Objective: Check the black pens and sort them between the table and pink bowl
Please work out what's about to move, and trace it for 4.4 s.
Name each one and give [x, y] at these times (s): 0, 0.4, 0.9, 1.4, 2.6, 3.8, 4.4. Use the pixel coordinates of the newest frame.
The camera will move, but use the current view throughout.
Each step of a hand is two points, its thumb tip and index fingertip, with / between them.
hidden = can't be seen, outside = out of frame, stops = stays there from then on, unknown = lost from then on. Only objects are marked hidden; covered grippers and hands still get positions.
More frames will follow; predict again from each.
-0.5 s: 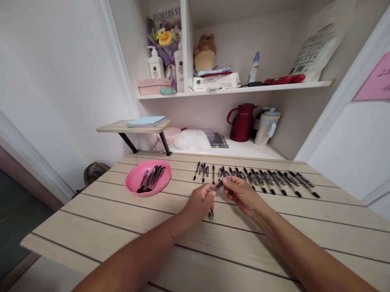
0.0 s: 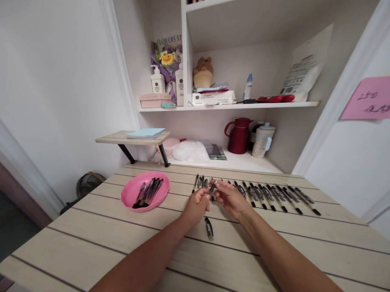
black gel pen: [210, 191] [209, 193] [208, 194] [201, 190] [212, 198] hidden hidden
clear and black pen cap: [209, 229] [209, 229] [209, 229] [217, 192] [218, 189] hidden hidden
left hand: [209, 197]/[211, 195] [208, 200]/[210, 197] [205, 199]/[208, 197] [201, 196]/[204, 194] [212, 203]/[218, 205] [150, 188]/[148, 188] [198, 184]/[195, 182]
right hand: [215, 184]/[214, 183] [216, 186]/[216, 188] [212, 189]/[213, 191] [216, 196]/[214, 195] [214, 186]/[216, 188] [225, 175]/[222, 179] [228, 176]/[226, 178]

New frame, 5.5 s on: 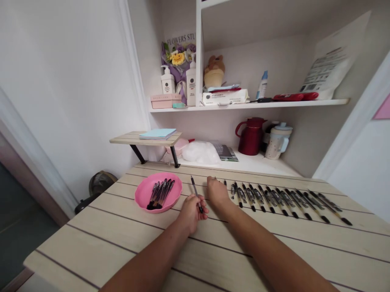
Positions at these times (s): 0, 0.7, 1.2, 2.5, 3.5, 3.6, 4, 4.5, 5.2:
black gel pen: [197, 195] [196, 195] [200, 192] [211, 195] [219, 192] [218, 191] [218, 193] [216, 193] [200, 185]
left hand: [201, 201]/[203, 198] [201, 202]/[203, 198] [204, 202]/[207, 201] [210, 203]/[214, 207] [220, 198]/[222, 201] [219, 198]/[222, 201] [218, 202]/[221, 204] [217, 201]/[221, 203] [201, 191]/[205, 197]
right hand: [211, 187]/[209, 185] [219, 185]/[218, 187] [211, 187]/[210, 189] [218, 183]/[219, 187] [225, 178]/[224, 178] [224, 179]/[223, 178] [223, 180]/[221, 179] [222, 181]/[221, 181] [210, 180]/[210, 179]

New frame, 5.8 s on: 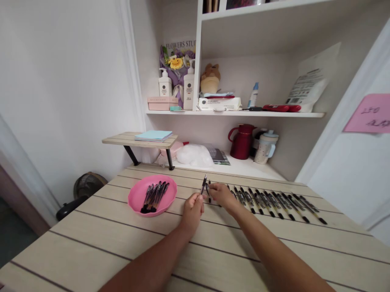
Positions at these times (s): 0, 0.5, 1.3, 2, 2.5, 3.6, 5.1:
black gel pen: [202, 190] [224, 202] [222, 205] [222, 205] [220, 206] hidden hidden
clear and black pen cap: [207, 187] [242, 182] [230, 194] [229, 196] [228, 198] hidden hidden
black gel pen: [210, 194] [210, 194] [210, 194] [210, 194] [210, 194] [210, 194] [205, 204]
left hand: [203, 197]/[207, 199] [219, 212]/[224, 213] [218, 211]/[222, 214] [218, 211]/[223, 215] [217, 213]/[222, 216] [199, 196]/[199, 193] [207, 215]/[208, 209]
right hand: [210, 191]/[209, 194] [242, 184]/[243, 184] [227, 196]/[225, 191] [229, 196]/[226, 193] [228, 195]/[225, 193] [233, 191]/[232, 192] [214, 195]/[211, 190]

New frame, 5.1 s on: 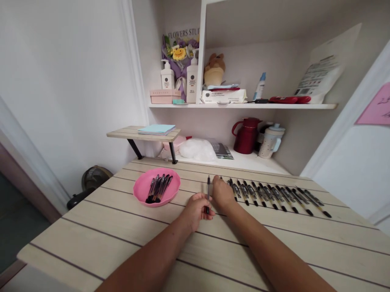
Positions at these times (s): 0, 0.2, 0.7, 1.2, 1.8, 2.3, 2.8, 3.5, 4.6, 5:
black gel pen: [208, 193] [211, 192] [224, 196] stops
left hand: [209, 205]/[210, 200] [211, 207]/[214, 204] [219, 207]/[222, 212] [218, 207]/[221, 212] [222, 207]/[223, 214] [221, 206]/[225, 210] stops
right hand: [217, 187]/[213, 183] [225, 184]/[223, 184] [234, 179]/[233, 178] [230, 182]/[230, 179] [230, 181]/[231, 179] [233, 182]/[227, 182] [235, 179]/[228, 180] [234, 184]/[231, 183] stops

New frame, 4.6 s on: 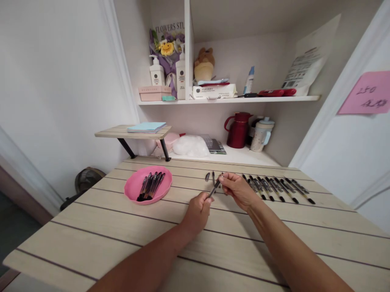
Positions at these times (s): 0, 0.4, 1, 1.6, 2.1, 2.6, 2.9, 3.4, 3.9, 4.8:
black gel pen: [213, 191] [212, 190] [212, 190] [194, 181] [195, 180] [210, 185] [209, 186] [206, 188] [197, 176] hidden
clear and black pen cap: [207, 176] [207, 176] [207, 176] [207, 176] [201, 176] [227, 164] [218, 171] [213, 177] [204, 168] hidden
left hand: [210, 200]/[214, 204] [210, 199]/[214, 203] [209, 199]/[213, 203] [195, 187]/[198, 190] [195, 187]/[199, 190] [205, 196]/[209, 197] [205, 196]/[209, 198] [203, 197]/[208, 195] [193, 187]/[197, 187] [198, 184]/[198, 183]
right hand: [220, 179]/[220, 180] [220, 179]/[218, 179] [219, 179]/[217, 179] [207, 172]/[208, 175] [203, 181]/[204, 181] [226, 166]/[226, 164] [218, 171]/[218, 170] [211, 179]/[213, 181] [217, 173]/[215, 176] [227, 178]/[225, 181]

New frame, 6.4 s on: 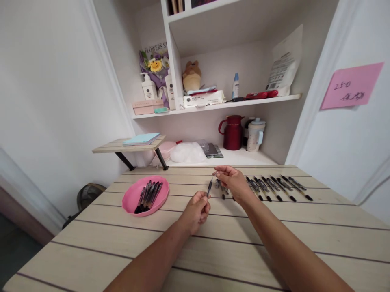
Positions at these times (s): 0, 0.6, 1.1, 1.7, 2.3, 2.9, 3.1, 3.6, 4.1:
black gel pen: [208, 191] [209, 192] [208, 191] [208, 193] [208, 193] [208, 192] [208, 193] [194, 192] [199, 189]
left hand: [209, 198]/[209, 198] [209, 198]/[210, 199] [207, 199]/[208, 199] [208, 200]/[209, 200] [207, 200]/[208, 200] [208, 200]/[208, 200] [208, 200]/[208, 199] [199, 192]/[199, 196] [200, 193]/[207, 196]
right hand: [216, 174]/[216, 170] [213, 179]/[213, 174] [213, 178]/[211, 177] [211, 181]/[215, 185] [212, 182]/[214, 185] [213, 184]/[212, 183] [213, 182]/[213, 182] [213, 180]/[214, 180] [212, 187]/[213, 189]

